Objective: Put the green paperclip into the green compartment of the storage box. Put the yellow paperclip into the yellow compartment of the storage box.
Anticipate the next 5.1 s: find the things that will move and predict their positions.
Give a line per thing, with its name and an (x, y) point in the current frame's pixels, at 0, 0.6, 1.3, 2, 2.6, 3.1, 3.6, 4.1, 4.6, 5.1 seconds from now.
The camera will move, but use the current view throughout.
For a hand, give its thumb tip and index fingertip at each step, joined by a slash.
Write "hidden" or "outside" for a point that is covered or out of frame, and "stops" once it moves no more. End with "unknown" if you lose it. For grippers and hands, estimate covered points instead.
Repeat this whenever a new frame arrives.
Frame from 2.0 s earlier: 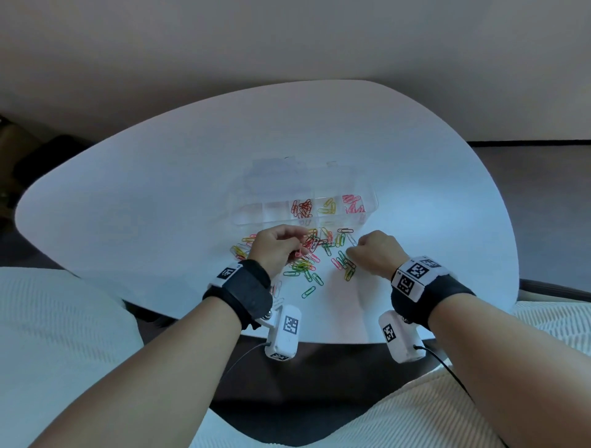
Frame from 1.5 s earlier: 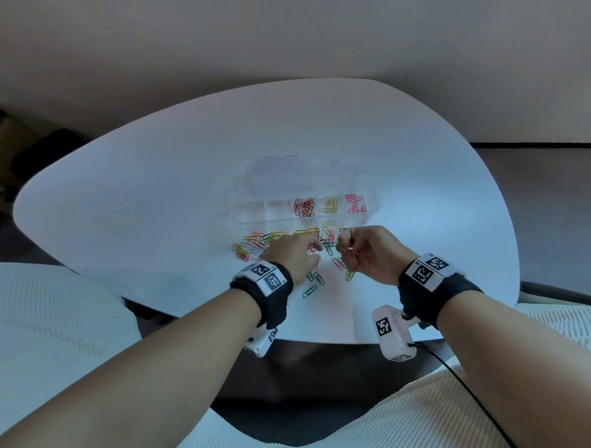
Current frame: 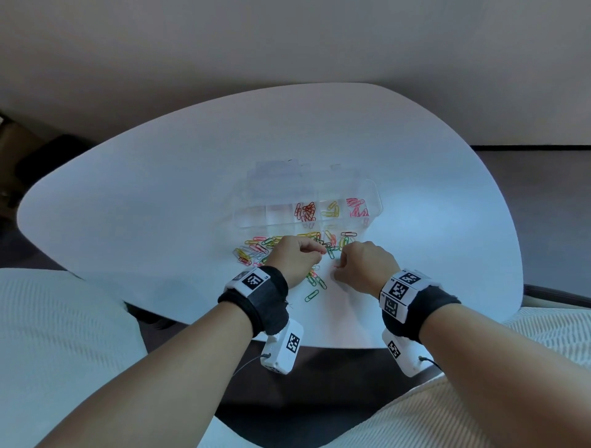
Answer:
bunch of pink paperclips: hidden (321, 229) (343, 218) hidden hidden hidden hidden hidden hidden hidden
left hand: (319, 255)/(328, 252) (323, 225)/(332, 221) (355, 201)/(360, 201) (361, 193)/(374, 186) (331, 258)/(339, 255) (342, 263)/(348, 263) (337, 265)/(332, 264) (313, 236)/(312, 248) (326, 252)/(334, 246) (327, 250)/(325, 254)
right hand: (336, 266)/(348, 267) (380, 202)/(383, 211) (389, 158)/(369, 184) (408, 189)/(392, 181) (350, 280)/(347, 270) (357, 267)/(357, 272) (362, 262)/(358, 255) (378, 230)/(375, 238) (348, 258)/(352, 257) (358, 240)/(367, 246)

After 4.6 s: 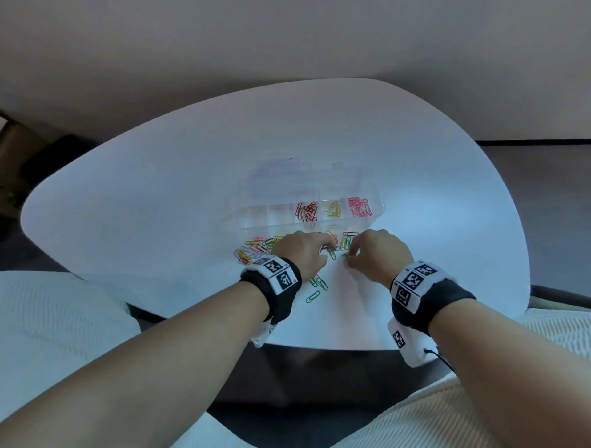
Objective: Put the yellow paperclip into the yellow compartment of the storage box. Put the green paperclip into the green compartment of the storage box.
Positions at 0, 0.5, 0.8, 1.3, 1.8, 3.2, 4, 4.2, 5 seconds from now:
bunch of green paperclips: hidden hidden hidden hidden hidden (251, 212) (258, 210) (276, 212) (278, 215)
left hand: (326, 253)/(335, 246) (327, 250)/(325, 254) (314, 232)/(315, 245) (302, 234)/(307, 242) (313, 278)/(316, 278) (253, 199)/(266, 198) (253, 180)/(271, 199) (258, 175)/(274, 199) (314, 295)/(317, 295)
right hand: (348, 258)/(353, 257) (359, 240)/(367, 247) (359, 238)/(359, 247) (334, 257)/(335, 252) (350, 243)/(359, 245) (314, 208)/(316, 215) (285, 183)/(286, 194) (319, 191)/(309, 195) (323, 282)/(322, 272)

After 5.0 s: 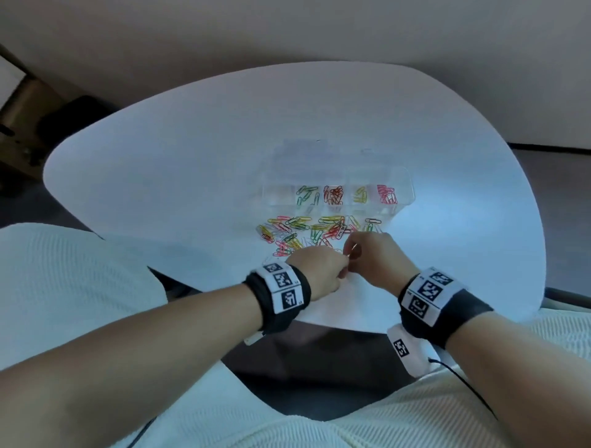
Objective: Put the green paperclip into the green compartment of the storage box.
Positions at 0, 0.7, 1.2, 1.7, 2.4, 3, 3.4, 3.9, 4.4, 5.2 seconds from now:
left hand: (337, 277)/(339, 277) (325, 275)/(335, 269) (302, 224)/(306, 228) (285, 256)/(287, 259) (308, 249)/(301, 250) (287, 223)/(285, 214) (299, 233)/(300, 241) (290, 272)/(290, 272) (303, 262)/(304, 259) (289, 227)/(299, 213)
right hand: (346, 265)/(346, 256) (358, 257)/(354, 262) (344, 255)/(339, 253) (326, 266)/(324, 266) (342, 247)/(357, 248) (354, 231)/(353, 235) (384, 229)/(374, 222) (366, 246)/(365, 244) (364, 250)/(373, 249) (365, 227)/(380, 233)

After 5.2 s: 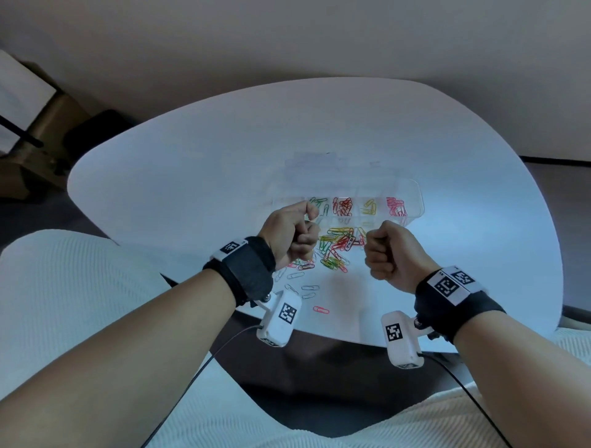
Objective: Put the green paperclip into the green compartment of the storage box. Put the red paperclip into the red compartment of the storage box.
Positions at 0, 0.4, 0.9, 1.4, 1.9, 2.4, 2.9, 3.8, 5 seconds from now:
bunch of green paperclips: hidden hidden (299, 206) (316, 201) stops
left hand: (298, 237)/(308, 223) (307, 213)/(293, 219) (301, 184)/(313, 192) (318, 171)/(318, 186) (306, 271)/(309, 269) (330, 271)/(345, 264) (327, 265)/(329, 268) (337, 270)/(335, 270) (305, 230)/(310, 228)
right hand: (374, 239)/(389, 244) (342, 227)/(339, 231) (345, 162)/(340, 184) (375, 178)/(359, 183) (317, 308)/(321, 303) (329, 311)/(337, 309) (384, 258)/(384, 268) (372, 253)/(362, 242) (372, 249)/(381, 249)

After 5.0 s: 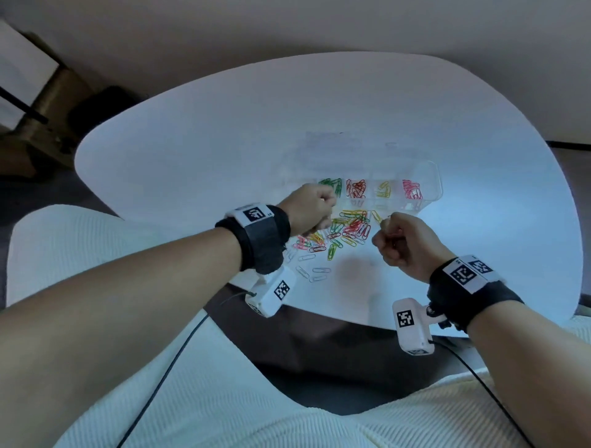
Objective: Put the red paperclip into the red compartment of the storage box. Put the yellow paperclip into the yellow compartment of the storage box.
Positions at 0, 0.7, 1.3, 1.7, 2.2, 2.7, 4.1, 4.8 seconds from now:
pink paperclip: hidden hidden (398, 213) (432, 190) hidden hidden hidden hidden
left hand: (318, 211)/(325, 208) (300, 239)/(300, 241) (331, 213)/(328, 210) (398, 179)/(397, 188) (433, 155)/(431, 168) (431, 172)/(436, 175) (361, 239)/(360, 242) (368, 220)/(375, 232)
right hand: (387, 232)/(397, 232) (377, 237)/(375, 241) (403, 201)/(395, 191) (435, 198)/(426, 176) (472, 133)/(446, 141) (465, 172)/(446, 170) (397, 236)/(369, 212) (420, 217)/(415, 233)

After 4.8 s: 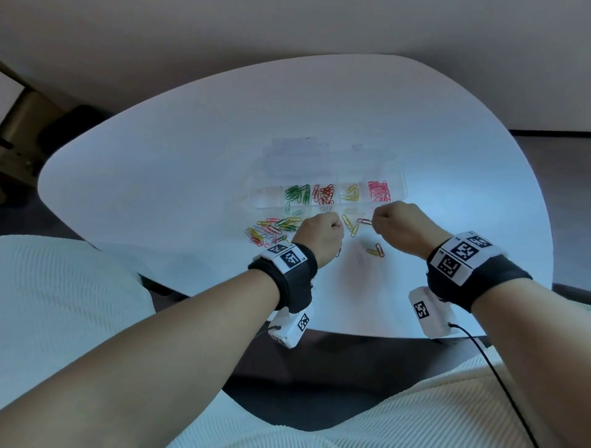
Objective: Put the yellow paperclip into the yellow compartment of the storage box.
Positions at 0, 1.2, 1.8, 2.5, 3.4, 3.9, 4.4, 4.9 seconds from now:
left hand: (333, 227)/(340, 238) (346, 279)/(335, 280) (306, 214)/(308, 225) (245, 166)/(244, 182) (267, 224)/(269, 225) (270, 285)/(273, 278) (265, 284)/(266, 285) (261, 249)/(256, 262)
right hand: (385, 219)/(381, 235) (366, 248)/(376, 244) (346, 226)/(355, 227) (264, 179)/(262, 184) (289, 273)/(288, 272) (291, 273)/(298, 277) (313, 270)/(306, 278) (284, 292)/(288, 288)

